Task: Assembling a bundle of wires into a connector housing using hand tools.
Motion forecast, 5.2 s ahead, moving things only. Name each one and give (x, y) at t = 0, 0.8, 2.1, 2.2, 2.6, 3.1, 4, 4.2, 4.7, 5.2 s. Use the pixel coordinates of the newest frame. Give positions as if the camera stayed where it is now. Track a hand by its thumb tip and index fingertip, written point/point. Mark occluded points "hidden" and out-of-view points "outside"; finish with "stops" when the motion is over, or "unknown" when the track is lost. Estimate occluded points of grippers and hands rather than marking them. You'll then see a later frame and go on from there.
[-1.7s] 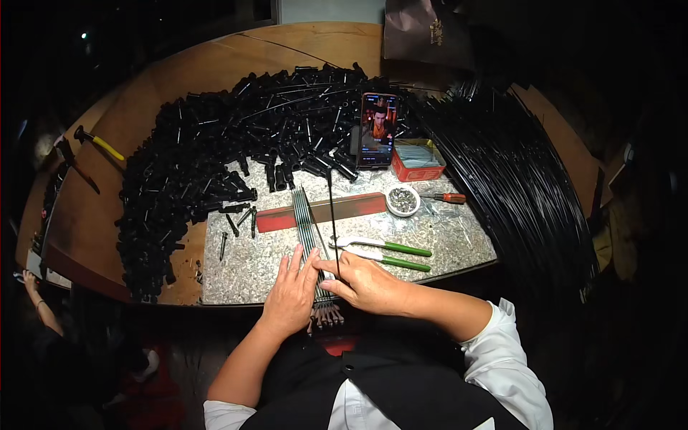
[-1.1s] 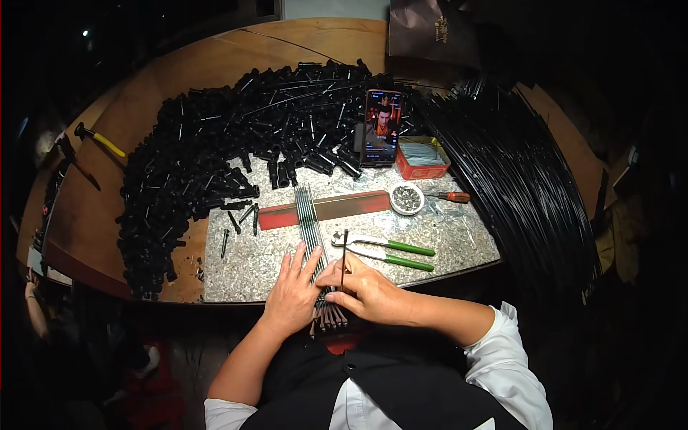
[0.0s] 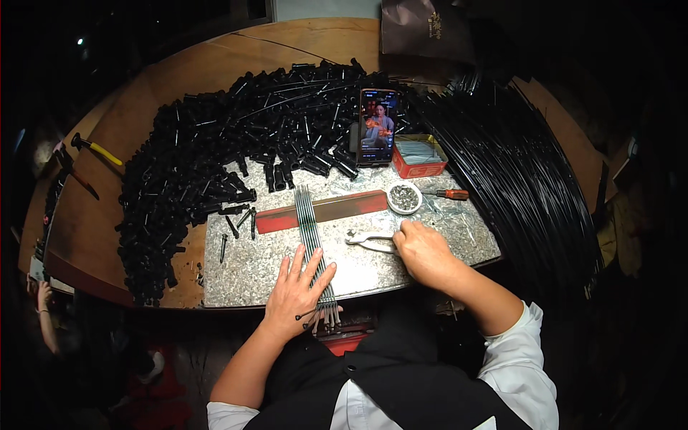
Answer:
green-handled pincers: (391, 242) (405, 235) stops
right hand: (401, 250)/(404, 240) (430, 153)/(428, 152) (438, 152)/(437, 152) (441, 152)/(441, 152) (443, 151)/(442, 152) (372, 182)/(354, 173) (346, 191)/(340, 186) (345, 192)/(338, 186) (344, 192)/(337, 186) (339, 192)/(334, 187)

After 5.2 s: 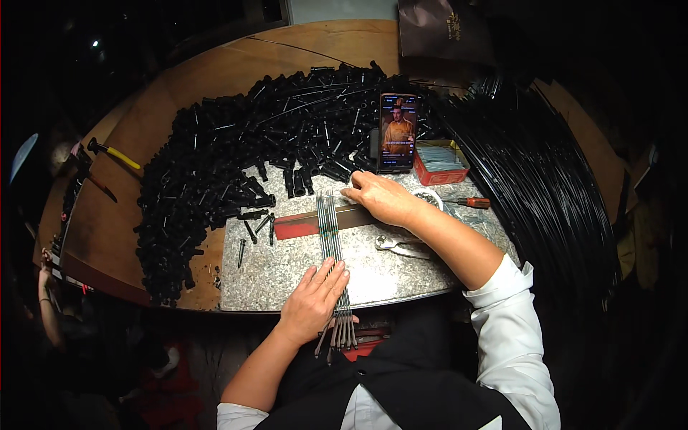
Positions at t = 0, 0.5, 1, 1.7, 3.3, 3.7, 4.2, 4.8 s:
left hand: (355, 319)/(346, 273) (355, 320)/(346, 273) (351, 313)/(345, 273) (331, 298)/(342, 270) (332, 299)/(347, 271) (350, 307)/(347, 270) unknown
right hand: (359, 199)/(355, 194) (359, 196)/(359, 193) (357, 198)/(358, 194) (358, 200)/(354, 197) (376, 183)/(362, 173) (450, 155)/(447, 154) stops

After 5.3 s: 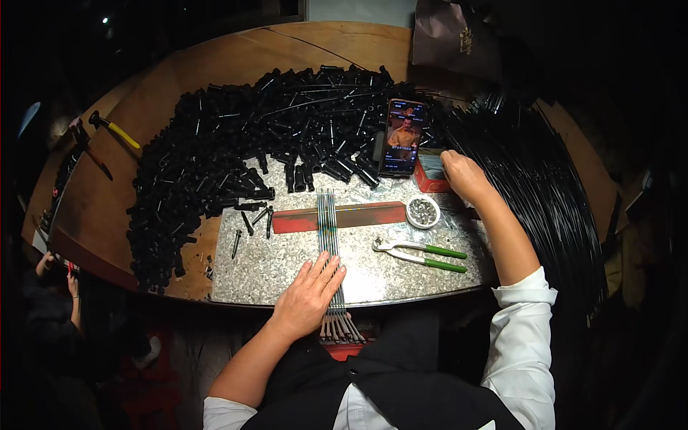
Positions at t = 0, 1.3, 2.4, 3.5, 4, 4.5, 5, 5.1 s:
right hand: (449, 166)/(447, 163) (359, 196)/(354, 189) (356, 195)/(349, 187) (356, 195)/(349, 188) (354, 196)/(347, 187) stops

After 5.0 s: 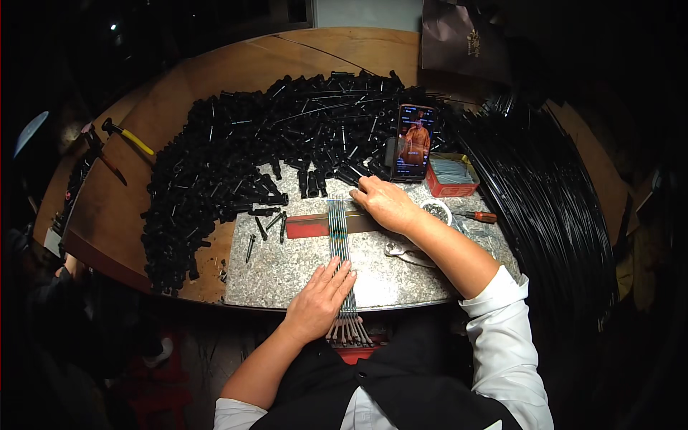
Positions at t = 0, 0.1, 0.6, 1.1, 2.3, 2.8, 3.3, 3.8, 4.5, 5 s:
bundle of thin black metal ribs: (341, 268) (341, 268) (341, 267) hidden (341, 269) (339, 267) (341, 275) (341, 287) stops
right hand: (362, 202)/(355, 191) (362, 202)/(355, 193) (361, 202)/(354, 192) (360, 201)/(352, 191) (459, 167)/(455, 166) (461, 170)/(459, 170) (461, 165)/(466, 162) (425, 267)/(416, 251) (405, 310)/(384, 303) (401, 314)/(382, 304)

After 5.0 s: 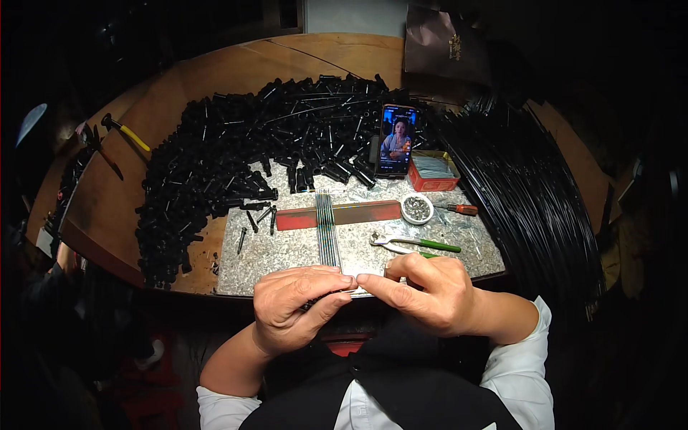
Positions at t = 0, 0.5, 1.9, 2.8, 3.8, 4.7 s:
short thin silver wire: hidden hidden hidden (398, 289) (324, 303) hidden
left hand: (346, 293)/(345, 282) (347, 294)/(345, 284) (357, 330)/(354, 289) (355, 339)/(356, 291) (354, 334)/(355, 290) (343, 308)/(347, 272)
right hand: (385, 289)/(366, 275) (386, 291)/(367, 276) (390, 293)/(373, 281) (393, 301)/(373, 286) (366, 311)/(352, 283) (345, 324)/(336, 303)

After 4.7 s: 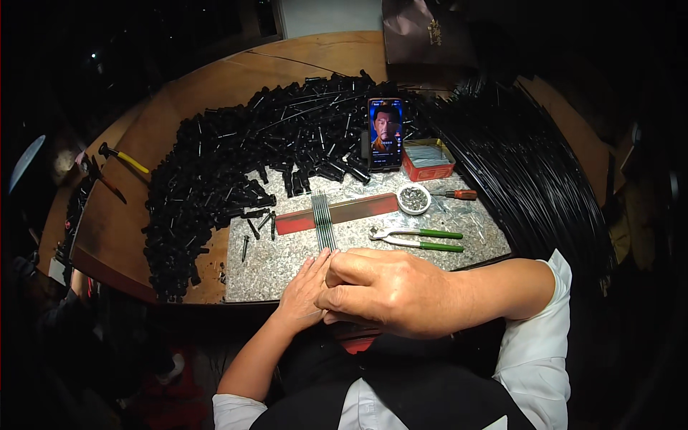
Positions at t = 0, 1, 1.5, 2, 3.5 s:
bundle of thin black metal ribs: (327, 249) (314, 238) (317, 268) (338, 258) (358, 288)
left hand: (349, 304)/(349, 269) (336, 250)/(330, 247) (274, 252)/(283, 253) (307, 274)/(332, 268) (346, 327)/(338, 306)

